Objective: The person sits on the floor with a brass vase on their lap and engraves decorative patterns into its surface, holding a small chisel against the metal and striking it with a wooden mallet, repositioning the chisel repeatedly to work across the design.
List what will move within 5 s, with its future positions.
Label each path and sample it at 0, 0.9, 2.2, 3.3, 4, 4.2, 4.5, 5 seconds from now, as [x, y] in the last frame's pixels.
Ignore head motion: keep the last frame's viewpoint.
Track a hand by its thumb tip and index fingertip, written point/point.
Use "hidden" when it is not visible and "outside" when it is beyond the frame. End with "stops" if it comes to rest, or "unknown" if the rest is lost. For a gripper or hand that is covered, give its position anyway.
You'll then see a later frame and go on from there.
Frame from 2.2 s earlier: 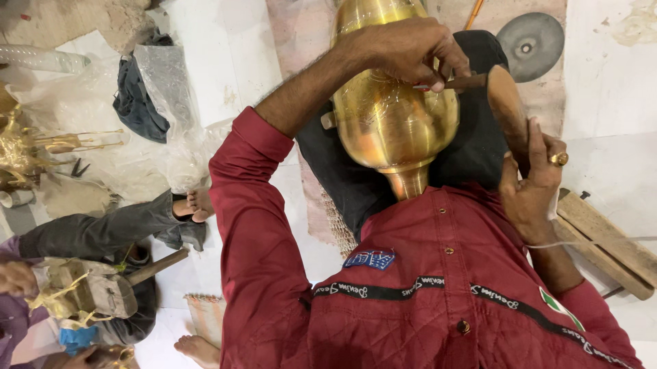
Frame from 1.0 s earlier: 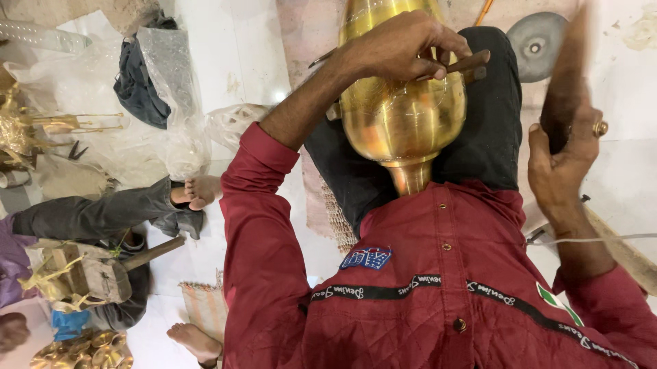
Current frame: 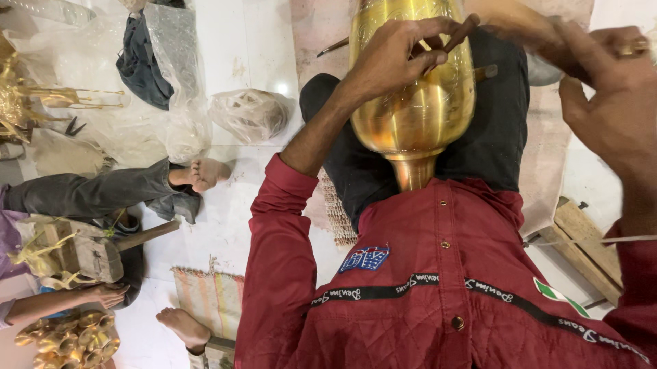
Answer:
small metal chisel: [455, 40] [443, 40] [412, 38] [430, 43] stops
flat wooden mallet: [534, 33] [572, 18] [563, 12] [503, 85] [539, 10] [553, 8] [540, 9] [526, 9]
left hand: [445, 55]/[460, 26] [438, 60]/[443, 28] [419, 54]/[415, 25] [432, 57]/[436, 24] [427, 63]/[435, 24] stops
right hand: [571, 72]/[582, 32] [568, 39]/[559, 6] [559, 38]/[554, 3] [537, 121]/[535, 85] [540, 27]/[531, 7] [547, 23]/[546, 5] [536, 24]/outside [530, 26]/[519, 10]

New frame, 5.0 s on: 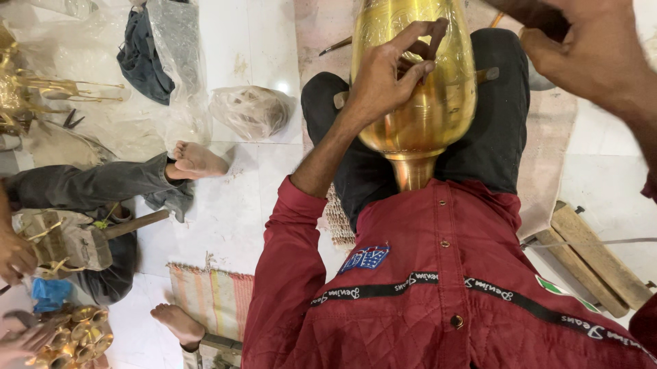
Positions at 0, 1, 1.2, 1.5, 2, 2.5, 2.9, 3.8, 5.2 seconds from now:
small metal chisel: [433, 44] [430, 46] [424, 30] [460, 63] [464, 82] [463, 87] [461, 90] [460, 92] [455, 80]
flat wooden mallet: [529, 12] [480, 13] [538, 34] [496, 104] [495, 117] [497, 122] [515, 115] [528, 114] [571, 81]
left hand: [428, 64]/[436, 27] [428, 63]/[426, 26] [424, 52]/[427, 11] [443, 68]/[477, 43] [445, 88]/[478, 72] [445, 91]/[480, 76] [444, 94]/[480, 83] [439, 97]/[475, 83] [435, 80]/[467, 64]
right hand: [532, 29]/[521, 14] [552, 34]/outside [557, 69]/[561, 20] [505, 142]/[519, 105] [501, 160]/[512, 119] [510, 157]/[522, 119] [515, 154]/[542, 123] [531, 154]/[559, 119] [557, 130]/[585, 85]

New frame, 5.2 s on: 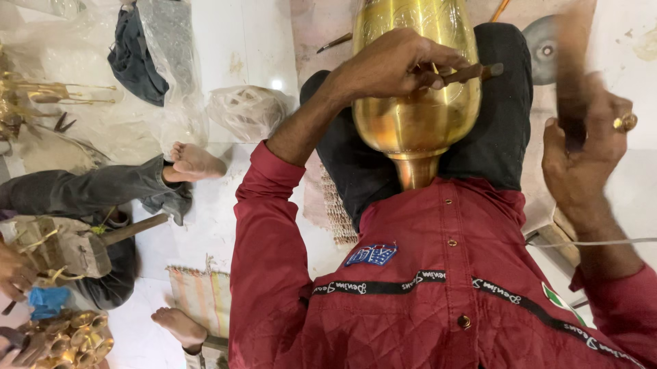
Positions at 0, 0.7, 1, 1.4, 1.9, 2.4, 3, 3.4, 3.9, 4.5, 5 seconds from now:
small metal chisel: [455, 77] [444, 59] [438, 56] [430, 59] [417, 67] [427, 61] [449, 81] [448, 91] [443, 92] [440, 91] [429, 88]
flat wooden mallet: [572, 77] [530, 38] [516, 24] [485, 22] [474, 24] [494, 79] [505, 99] [535, 98] [520, 98] [517, 94] [513, 91]
left hand: [435, 77]/[467, 60] [427, 71]/[446, 41] [428, 72]/[439, 40] [423, 78]/[427, 44] [419, 82]/[410, 53] [423, 76]/[431, 40] [427, 83]/[467, 62] [432, 91]/[462, 76] [430, 92]/[463, 77] [426, 93]/[449, 71] [419, 94]/[437, 74]
right hand: [558, 126]/[587, 80] [568, 77]/[579, 30] [564, 63]/[557, 16] [557, 38]/[527, 2] [559, 36]/[509, 5] [545, 113]/[532, 78] [529, 139]/[530, 105] [540, 139]/[564, 98] [543, 138]/[553, 102] [550, 132]/[564, 96] [549, 132]/[544, 99]

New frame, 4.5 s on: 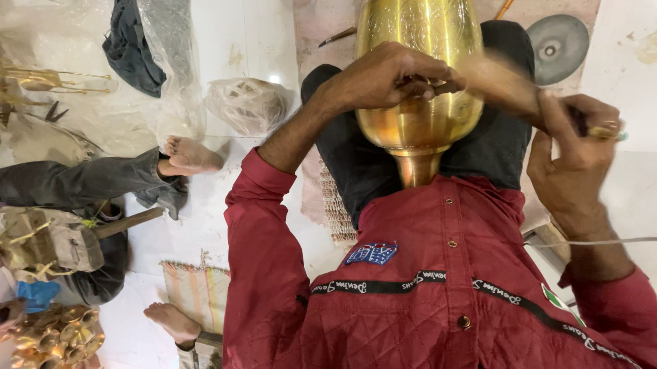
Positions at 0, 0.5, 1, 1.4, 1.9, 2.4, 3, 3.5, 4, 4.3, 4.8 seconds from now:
small metal chisel: [441, 89] [431, 86] [460, 53] [489, 74] [485, 79] [485, 85] [484, 96] [481, 101] [480, 104] [478, 105] [472, 109]
flat wooden mallet: [518, 94] [515, 92] [503, 116] [501, 122] [507, 115] [546, 121] [571, 129] [532, 129] [554, 142] [558, 142] [532, 135]
left hand: [428, 91]/[452, 70] [420, 92]/[439, 72] [447, 71]/[468, 30] [468, 81]/[510, 56] [462, 86]/[493, 70] [466, 93]/[497, 80] [465, 104]/[507, 88] [465, 105]/[498, 97] [461, 106]/[494, 104] [460, 107]/[494, 104] [456, 110]/[490, 101]
right hand: [550, 133]/[565, 98] [549, 134]/[545, 100] [507, 160]/[524, 124] [509, 163]/[521, 125] [515, 162]/[526, 125] [525, 161]/[561, 124] [522, 166]/[573, 142] [524, 167]/[557, 138] [527, 167]/[564, 141] [528, 168]/[572, 146] [527, 169]/[561, 143]

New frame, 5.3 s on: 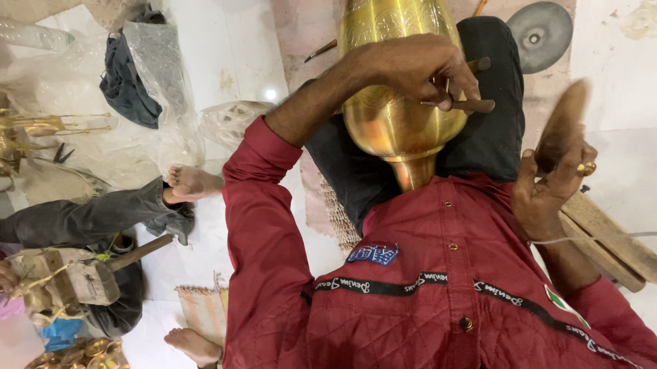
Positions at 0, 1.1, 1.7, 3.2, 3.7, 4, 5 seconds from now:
small metal chisel: [462, 105] [458, 107] [459, 108] [452, 113] [447, 113] [442, 114] [359, 70]
flat wooden mallet: [560, 129] [567, 133] [549, 129] [544, 127] [566, 133] [521, 128] [495, 115]
left hand: [446, 109]/[476, 97] [441, 109]/[472, 99] [442, 113]/[471, 103] [435, 116]/[463, 101] [427, 113]/[461, 99] [421, 115]/[456, 101] [368, 86]/[364, 77]
right hand: [530, 155]/[563, 128] [543, 159]/[576, 131] [534, 161]/[563, 135] [542, 158]/[570, 129] [544, 156]/[569, 131] [542, 156]/[557, 132] [509, 157]/[517, 122]

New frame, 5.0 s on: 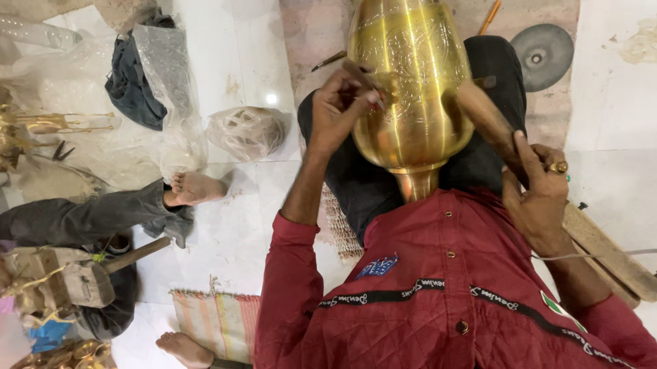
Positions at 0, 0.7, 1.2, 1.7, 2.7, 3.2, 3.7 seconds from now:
small metal chisel: [364, 81] [328, 79] [337, 76] [318, 56] hidden hidden [337, 27]
flat wooden mallet: [496, 130] [514, 109] [488, 109] [514, 108] [489, 95] [490, 112] [500, 106]
engraved brass vase: [411, 94] [411, 94] [411, 94] [411, 94] [409, 76] [409, 83] [408, 76]
left hand: [372, 97]/[369, 88] [336, 83]/[327, 64] [346, 82]/[336, 64] [322, 51]/[327, 49] outside [354, 12]/outside [338, 15]/[350, 19]
right hand: [508, 171]/[517, 138] [498, 158]/[516, 125] [489, 157]/[508, 117] [487, 124]/[486, 122] [451, 124]/[465, 109] [454, 139]/[468, 119] [458, 140]/[466, 126]

